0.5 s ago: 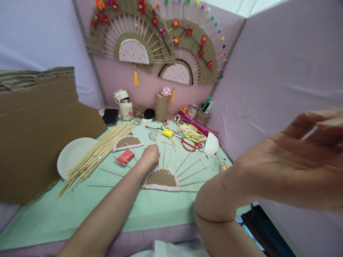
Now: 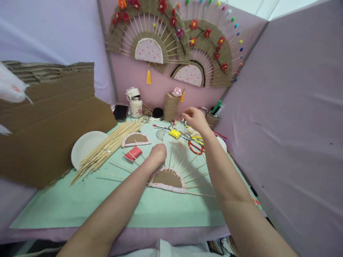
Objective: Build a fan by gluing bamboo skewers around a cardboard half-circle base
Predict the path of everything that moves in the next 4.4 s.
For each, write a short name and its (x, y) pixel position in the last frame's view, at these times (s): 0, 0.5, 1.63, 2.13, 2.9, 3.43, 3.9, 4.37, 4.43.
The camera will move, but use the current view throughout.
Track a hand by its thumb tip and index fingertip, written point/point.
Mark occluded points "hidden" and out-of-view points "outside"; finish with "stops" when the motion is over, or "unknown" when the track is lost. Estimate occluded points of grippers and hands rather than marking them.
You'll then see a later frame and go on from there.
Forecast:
yellow clay packet: (175, 133) (174, 133) (164, 125) (160, 132) (159, 139) stops
right hand: (184, 115)/(184, 114) (175, 131)/(177, 128) (159, 126)/(161, 124) (158, 133)/(157, 131) (156, 139)/(155, 139) (161, 131)/(158, 131) (159, 134)/(159, 135) (163, 132)/(162, 132) (163, 131)/(162, 132)

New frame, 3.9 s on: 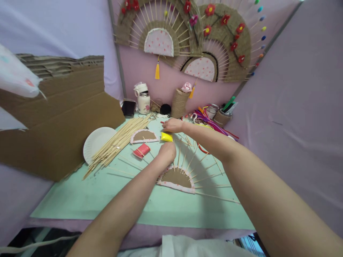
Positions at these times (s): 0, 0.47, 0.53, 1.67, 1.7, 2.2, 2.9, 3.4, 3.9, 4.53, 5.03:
floral hot glue gun: (252, 186) (252, 186) (252, 186) (252, 186) (252, 186) (252, 186) (252, 186) (252, 186) (252, 186) (249, 185) (265, 183)
small bunch of bamboo skewers: hidden hidden hidden (179, 115) (181, 112) (178, 154) (148, 130) (156, 122) hidden hidden hidden
left hand: (174, 154)/(173, 152) (170, 154)/(171, 153) (170, 154)/(172, 153) (176, 148)/(171, 149) (176, 148)/(171, 149) (169, 149)/(178, 142) (159, 141)/(154, 136) (161, 134)/(159, 133) (159, 134)/(159, 132) (172, 142)/(166, 138) (169, 143)/(164, 140)
right hand: (167, 131)/(166, 132) (170, 129)/(169, 129) (171, 128)/(170, 129) (194, 120)/(192, 119) (195, 121)/(193, 120) (178, 183)/(178, 180) (177, 200)/(177, 203) (199, 189)/(197, 195) (239, 187)/(234, 191) (249, 191)/(251, 182) (271, 188)/(271, 180)

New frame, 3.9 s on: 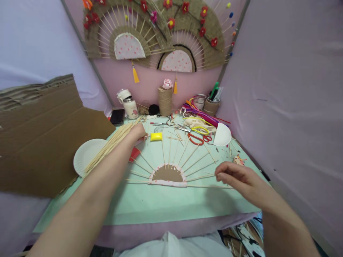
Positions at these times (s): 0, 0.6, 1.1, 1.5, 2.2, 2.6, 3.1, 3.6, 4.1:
floral hot glue gun: (239, 161) (245, 169) (258, 165) (286, 154) (172, 164) (170, 163) (171, 162) (170, 164) (169, 165)
bamboo skewer: hidden (144, 132) (143, 137) (93, 125) (144, 144) stops
left hand: (147, 136)/(146, 134) (154, 142)/(149, 139) (151, 144)/(148, 141) (114, 126)/(110, 128) (146, 145)/(142, 141) stops
right hand: (218, 175)/(217, 180) (245, 176)/(248, 166) (263, 169)/(264, 161) (266, 171)/(266, 170) (168, 169)/(181, 177) (164, 168)/(177, 175) (164, 168)/(177, 175) (165, 170)/(179, 176) (166, 172)/(179, 175)

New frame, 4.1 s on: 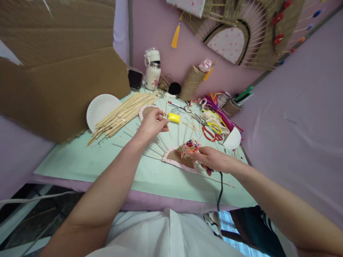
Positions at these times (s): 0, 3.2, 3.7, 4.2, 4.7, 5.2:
floral hot glue gun: (191, 148) hidden hidden (249, 172) stops
bamboo skewer: (167, 120) (172, 130) stops
left hand: (168, 120)/(166, 116) (171, 137)/(171, 135) (172, 136)/(171, 133) (172, 136)/(171, 133) (172, 136)/(170, 132) (167, 116)/(165, 115)

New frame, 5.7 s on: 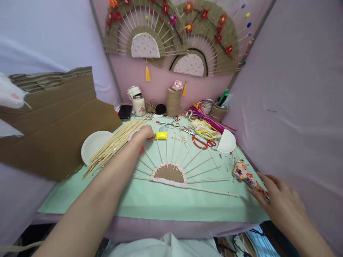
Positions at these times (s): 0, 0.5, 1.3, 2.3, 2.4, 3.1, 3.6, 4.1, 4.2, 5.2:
bamboo skewer: (152, 133) (151, 137) (146, 139) (156, 135) (156, 135) (160, 135) (160, 135) (162, 135) stops
left hand: (153, 137)/(155, 135) (153, 147)/(152, 143) (148, 150)/(147, 148) (154, 142)/(156, 147) (155, 143)/(157, 148) (157, 146)/(161, 146) stops
right hand: (250, 183)/(255, 173) (240, 179)/(241, 169) (159, 148)/(159, 146) (159, 148)/(159, 146) (159, 148)/(159, 146) (171, 160)/(168, 160) (168, 162)/(167, 164) (174, 146)/(174, 144) (172, 139)/(173, 136) (159, 139)/(156, 133)

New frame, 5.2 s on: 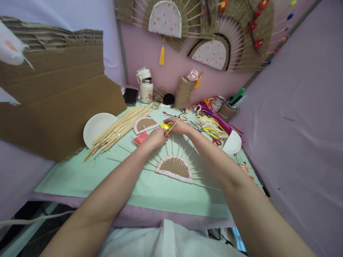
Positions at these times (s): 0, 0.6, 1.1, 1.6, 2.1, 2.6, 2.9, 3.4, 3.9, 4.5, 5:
right hand: (165, 130)/(163, 123) (167, 131)/(164, 118) (170, 133)/(174, 129) (173, 134)/(175, 130) (176, 128)/(177, 125) (175, 123)/(174, 120) (182, 135)/(183, 131) (174, 152)/(178, 150) stops

